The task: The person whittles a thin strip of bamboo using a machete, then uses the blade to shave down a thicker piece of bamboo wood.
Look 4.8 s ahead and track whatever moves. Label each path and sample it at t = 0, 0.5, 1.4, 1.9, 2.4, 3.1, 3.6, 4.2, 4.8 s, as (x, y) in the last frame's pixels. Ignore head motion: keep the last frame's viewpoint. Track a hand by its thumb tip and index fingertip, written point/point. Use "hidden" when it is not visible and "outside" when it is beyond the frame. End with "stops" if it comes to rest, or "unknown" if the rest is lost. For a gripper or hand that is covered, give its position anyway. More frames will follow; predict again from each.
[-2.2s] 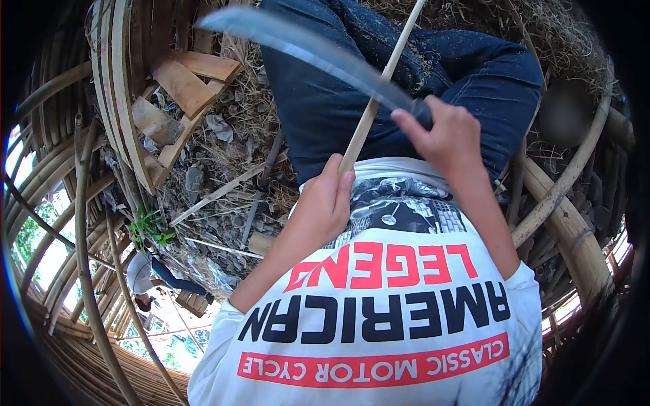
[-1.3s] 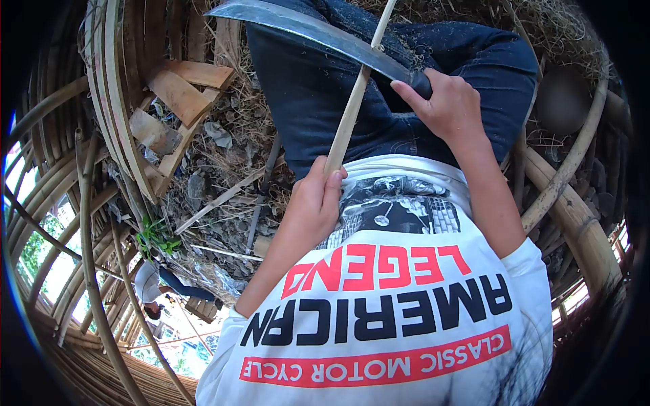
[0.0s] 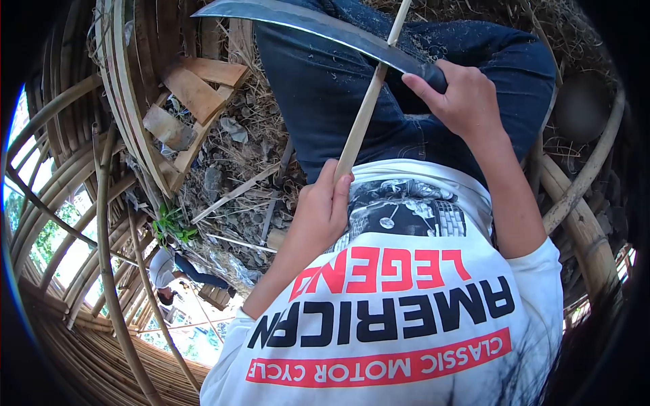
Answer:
machete with dark handle: (343, 32) (329, 32) (338, 25) (339, 17) (350, 9) outside (318, 68) (317, 107) (322, 157)
long thin bamboo strip: (377, 81) (377, 84) (378, 60) (377, 52) (387, 50) (386, 40) (375, 46) (387, 60) (397, 82)
left hand: (345, 171)/(348, 177) (345, 174)/(342, 175) (334, 185)/(331, 188) (333, 182)/(330, 181) (332, 180)/(332, 180) (327, 184)/(326, 184) (321, 172)/(319, 165) (351, 182)/(348, 174) (374, 195)/(362, 176)
right hand: (401, 77)/(439, 86) (389, 86)/(433, 85) (406, 61)/(448, 61) (408, 45)/(448, 47) (424, 42)/(463, 43) (468, 21)/(500, 37) (390, 106)/(429, 90) (403, 155)/(429, 139) (414, 193)/(426, 176)

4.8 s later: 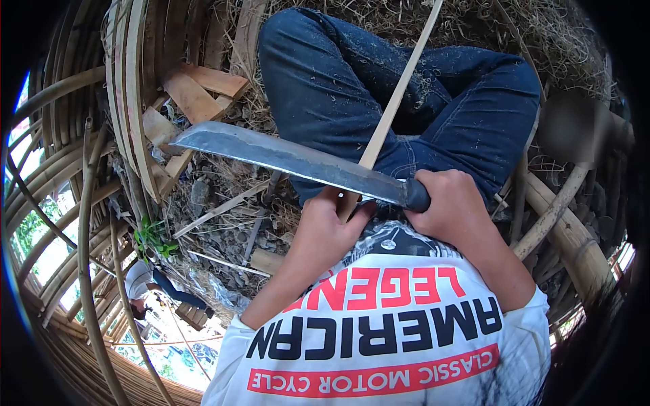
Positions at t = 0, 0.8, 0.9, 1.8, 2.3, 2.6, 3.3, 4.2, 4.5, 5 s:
machete with dark handle: (320, 167) (343, 102) (361, 68) (369, 59) (350, 53) (363, 39) (397, 14) (417, 63) (394, 79) (383, 102)
long thin bamboo strip: (396, 98) (394, 98) (393, 106) (375, 94) (378, 94) (382, 86) (382, 77) (409, 33) (416, 37) (432, 32)
left hand: (371, 205)/(359, 187) (365, 200)/(335, 179) (365, 200)/(336, 175) (326, 183)/(310, 168) (321, 191)/(307, 172) (319, 189)/(307, 172) (310, 198)/(299, 184) (370, 192)/(348, 173) (362, 186)/(350, 162) (380, 185)/(369, 159)
right hand: (408, 204)/(420, 188) (425, 165)/(433, 161) (438, 149)/(444, 147) (421, 118)/(429, 117) (429, 103)/(437, 102) (437, 88)/(444, 88) (447, 64)/(454, 66) (446, 110)/(464, 105) (439, 130)/(458, 129) (432, 146)/(459, 145)

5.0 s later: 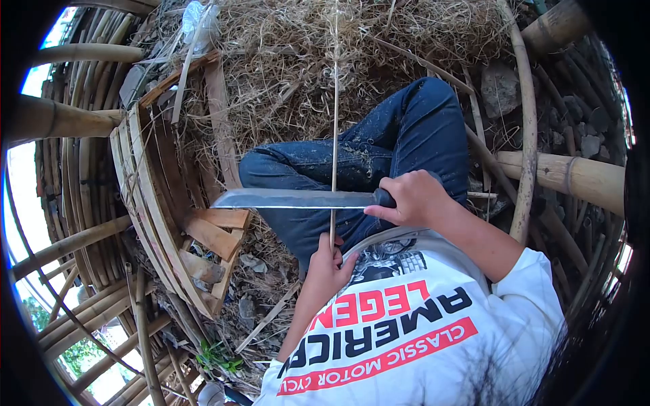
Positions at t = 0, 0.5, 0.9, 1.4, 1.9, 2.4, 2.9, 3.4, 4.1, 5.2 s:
machete with dark handle: (325, 200) (314, 206) (310, 178) (318, 166) (308, 158) (314, 148) (314, 140) (314, 134) (313, 123) (310, 106)
long thin bamboo strip: (335, 127) (331, 130) (330, 128) (333, 129) (324, 130) (323, 126) (325, 123) stops
left hand: (356, 251)/(339, 239) (353, 251)/(336, 239) (356, 251)/(339, 240) (351, 257)/(337, 244) (345, 259)/(330, 248) (344, 258)/(329, 245) (336, 245)/(332, 236) (326, 245)/(323, 225) (330, 241)/(328, 217) (333, 236)/(334, 217)
right hand: (368, 210)/(396, 193) (354, 217)/(386, 199) (350, 194)/(382, 183) (358, 172)/(390, 161) (347, 168)/(381, 155) (351, 157)/(385, 145) (350, 151)/(383, 139) (351, 142)/(383, 130) (349, 129)/(380, 114) (344, 114)/(375, 104)

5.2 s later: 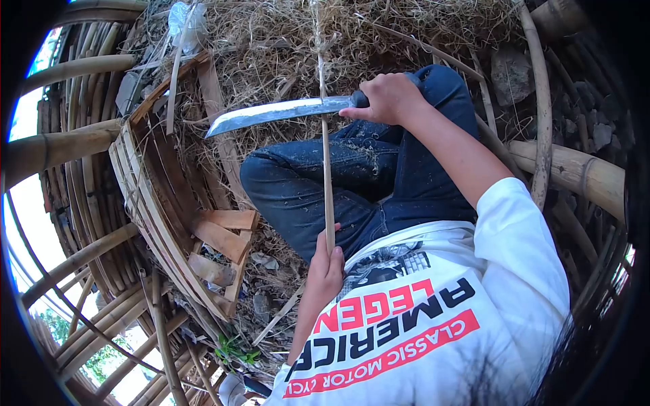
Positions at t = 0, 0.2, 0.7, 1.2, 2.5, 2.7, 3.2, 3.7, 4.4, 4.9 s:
machete with dark handle: (307, 107) (314, 76) (316, 78) (320, 207) (314, 117) (312, 118) (317, 86) (312, 144) (312, 166) (313, 130)
long thin bamboo strip: (325, 120) (327, 124) (323, 121) (327, 120) (321, 134) (320, 134) (326, 129) (320, 121) stops
left hand: (338, 245)/(339, 224) (340, 253)/(340, 232) (333, 246)/(341, 234) (334, 248)/(346, 257) (330, 253)/(332, 262) (330, 255)/(332, 262) (337, 264)/(339, 272) (330, 250)/(336, 260) (326, 247)/(323, 251) (328, 252)/(334, 265)
right hand: (344, 113)/(378, 98) (345, 88)/(381, 81) (357, 105)/(379, 95) (377, 212)/(387, 197) (377, 128)/(378, 117) (375, 127)/(375, 116) (370, 102)/(373, 92) (368, 167)/(379, 155) (362, 180)/(378, 163) (369, 173)/(377, 149)

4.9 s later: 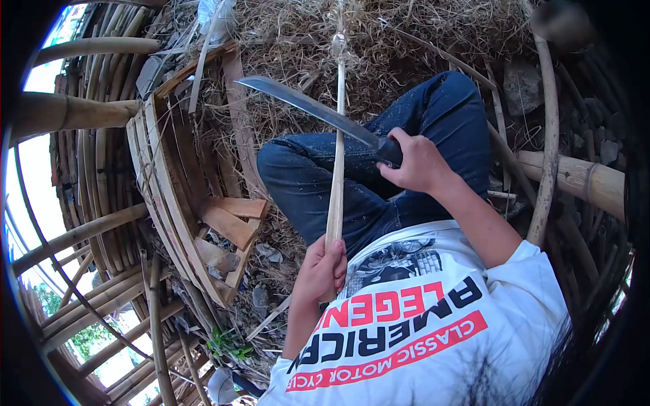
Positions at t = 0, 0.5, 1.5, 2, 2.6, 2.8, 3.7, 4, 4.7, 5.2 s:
machete with dark handle: (333, 118) (334, 183) (335, 126) (333, 100) (334, 116) (310, 183) (328, 123) (321, 136) (329, 80) (326, 83)
long thin bamboo strip: (340, 110) (345, 116) (349, 117) (343, 127) (343, 128) (343, 133) (342, 136) (343, 127) (346, 129) (344, 133)
left hand: (339, 236)/(342, 250) (351, 236)/(343, 243) (370, 255)/(352, 245) (361, 261)/(342, 247) (370, 256)/(352, 240) (366, 256)/(347, 242) (364, 252)/(342, 234) (363, 248)/(346, 230) (361, 249)/(346, 230) (359, 251)/(344, 232)
right hand: (383, 163)/(393, 141) (391, 177)/(396, 164) (399, 137)/(405, 128) (393, 130)/(400, 122) (393, 142)/(400, 133) (378, 178)/(384, 166) (398, 135)/(404, 126) (387, 152)/(392, 144) (389, 108)/(397, 104) (385, 114)/(389, 100)

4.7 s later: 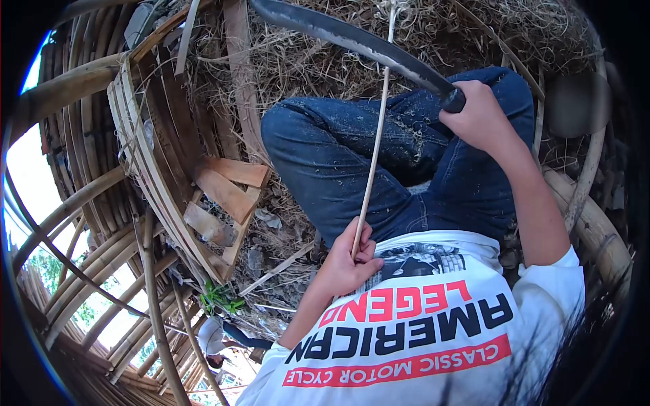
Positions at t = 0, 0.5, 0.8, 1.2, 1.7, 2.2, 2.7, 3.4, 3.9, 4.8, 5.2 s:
machete with dark handle: (371, 47) (366, 50) (372, 71) (364, 80) (367, 131) (344, 149) (341, 147) (366, 101) (373, 125) (364, 101) (382, 81)
long thin bamboo strip: (382, 114) (379, 119) (377, 122) (380, 122) (387, 127) (378, 133) (378, 138) (380, 136) (382, 141) (371, 142) (369, 142)
left hand: (380, 261)/(367, 240) (378, 264)/(364, 243) (376, 259)/(362, 239) (375, 258)/(365, 236) (381, 252)/(368, 236) (365, 237)/(354, 230) (366, 239)/(354, 229) (365, 240)/(355, 229) (369, 231)/(360, 223) (360, 235)/(352, 227) (356, 236)/(347, 227)
right hand: (444, 104)/(452, 99) (436, 109)/(444, 92) (437, 134)/(448, 121) (439, 136)/(448, 126) (432, 166)/(442, 152) (433, 167)/(441, 157) (427, 156)/(434, 147) (436, 151)/(444, 134) (435, 155)/(432, 129) (440, 148)/(439, 130) (450, 137)/(452, 118)

